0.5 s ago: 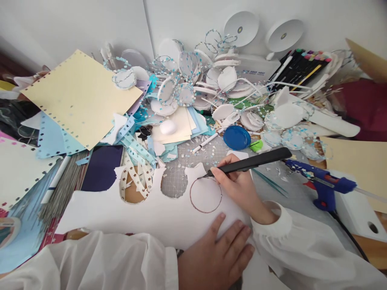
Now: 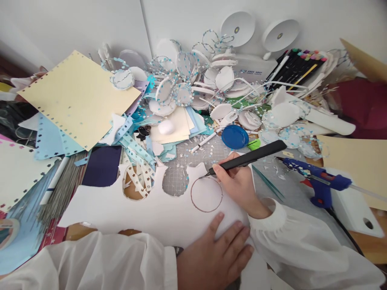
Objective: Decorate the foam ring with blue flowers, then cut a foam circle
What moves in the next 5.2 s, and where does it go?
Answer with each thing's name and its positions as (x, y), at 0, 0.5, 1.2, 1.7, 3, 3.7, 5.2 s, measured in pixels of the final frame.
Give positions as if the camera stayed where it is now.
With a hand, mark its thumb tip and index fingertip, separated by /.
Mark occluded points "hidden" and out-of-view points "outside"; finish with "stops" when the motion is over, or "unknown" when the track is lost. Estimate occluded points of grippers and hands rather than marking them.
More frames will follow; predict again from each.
black utility knife: (247, 159) (252, 159) (255, 161) (248, 159) (254, 155) (233, 160) (227, 149)
right hand: (214, 163)/(223, 169) (218, 163)/(225, 168) (217, 165)/(228, 170) (214, 165)/(221, 166) (223, 160)/(229, 161) (205, 176)/(208, 171) (204, 166)/(208, 162)

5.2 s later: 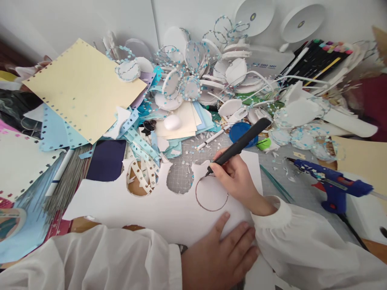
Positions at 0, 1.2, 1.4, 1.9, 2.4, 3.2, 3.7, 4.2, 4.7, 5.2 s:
black utility knife: (238, 147) (251, 149) (264, 151) (272, 169) (289, 185) (263, 179) (266, 184) (266, 196) (281, 187) (261, 178)
left hand: (249, 268)/(258, 248) (248, 270)/(258, 250) (245, 270)/(258, 249) (206, 208)/(192, 192) (209, 205)/(187, 197) (204, 199)/(191, 190) stops
right hand: (211, 163)/(216, 160) (216, 162)/(224, 164) (232, 151)/(243, 160) (245, 153)/(238, 152) (256, 165)/(252, 157) (228, 163)/(235, 175) (229, 164)/(232, 174) (229, 170)/(231, 179) (280, 224)/(240, 168) (273, 191)/(253, 158)

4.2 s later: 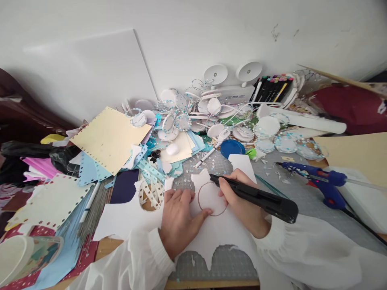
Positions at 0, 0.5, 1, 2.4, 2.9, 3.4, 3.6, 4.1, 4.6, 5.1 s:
black utility knife: (253, 195) (254, 183) (243, 180) (211, 188) (232, 176) (256, 163) (266, 157) (241, 162) (296, 183) (264, 185)
left hand: (209, 208)/(195, 201) (208, 208)/(195, 201) (208, 208)/(194, 201) (209, 210)/(193, 203) (209, 210)/(193, 204) (208, 210)/(193, 204) (207, 210)/(192, 204) (207, 209)/(192, 194) (245, 289)/(233, 232) (231, 255)/(232, 225)
right hand: (220, 178)/(225, 186) (255, 210)/(225, 175) (250, 188)/(238, 166) (231, 191)/(213, 185) unknown

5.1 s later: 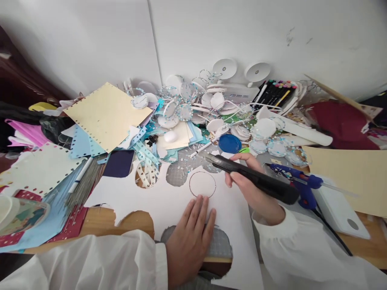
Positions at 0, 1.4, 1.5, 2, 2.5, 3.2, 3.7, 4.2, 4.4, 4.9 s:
black utility knife: (252, 176) (217, 212) (217, 212) (220, 206) (218, 214) (231, 215) (241, 208) (241, 201) (245, 206) (242, 203)
left hand: (211, 237)/(216, 211) (213, 236)/(218, 215) (213, 235)/(218, 216) (213, 235)/(218, 219) (212, 235)/(219, 219) (214, 236)/(217, 217) (215, 236)/(222, 219) (215, 237)/(223, 218) (216, 239)/(222, 222) (215, 240)/(222, 222)
right hand: (235, 169)/(230, 159) (197, 196)/(197, 197) (198, 196)/(197, 198) (205, 194)/(202, 188) (200, 198)/(198, 195) (208, 204)/(201, 203) (212, 201)/(203, 200) (219, 199)/(211, 194) (217, 202)/(210, 199) (217, 201)/(209, 199)

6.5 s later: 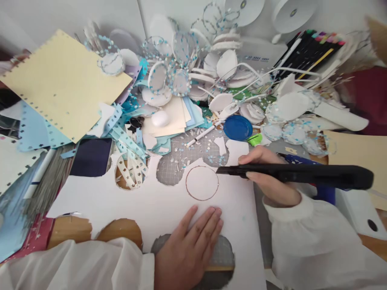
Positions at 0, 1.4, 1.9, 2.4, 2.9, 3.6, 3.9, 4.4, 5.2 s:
black utility knife: hidden (283, 177) (283, 178) (284, 177) (283, 178) (275, 187) (272, 193) (287, 199) (285, 201)
left hand: (214, 244)/(223, 220) (212, 204)/(206, 165) (220, 194)/(208, 166) (221, 188)/(208, 171) (217, 184)/(206, 170) (218, 185)/(205, 169) (218, 188)/(204, 170) (220, 192)/(203, 169) (225, 207)/(214, 170)

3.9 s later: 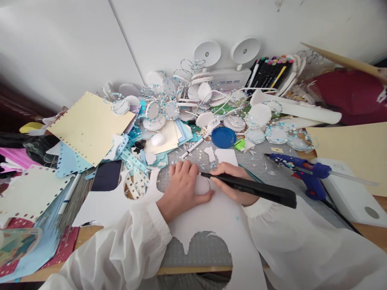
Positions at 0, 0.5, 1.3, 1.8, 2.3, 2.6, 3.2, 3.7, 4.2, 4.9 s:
black utility knife: (249, 187) (263, 191) (261, 193) (263, 196) (267, 185) (268, 179) (246, 159) (249, 159) (244, 161) (247, 164)
left hand: (211, 191)/(198, 177) (214, 195)/(197, 177) (217, 207)/(205, 175) (216, 213)/(208, 173) (216, 213)/(207, 174) unknown
right hand: (215, 178)/(213, 178) (219, 183)/(222, 185) (220, 179)/(226, 182) (219, 181)/(227, 185) (223, 178)/(229, 184) (225, 178)/(231, 184) (217, 171)/(228, 176) (220, 168)/(234, 175) (215, 173)/(226, 178) (216, 174)/(230, 182)

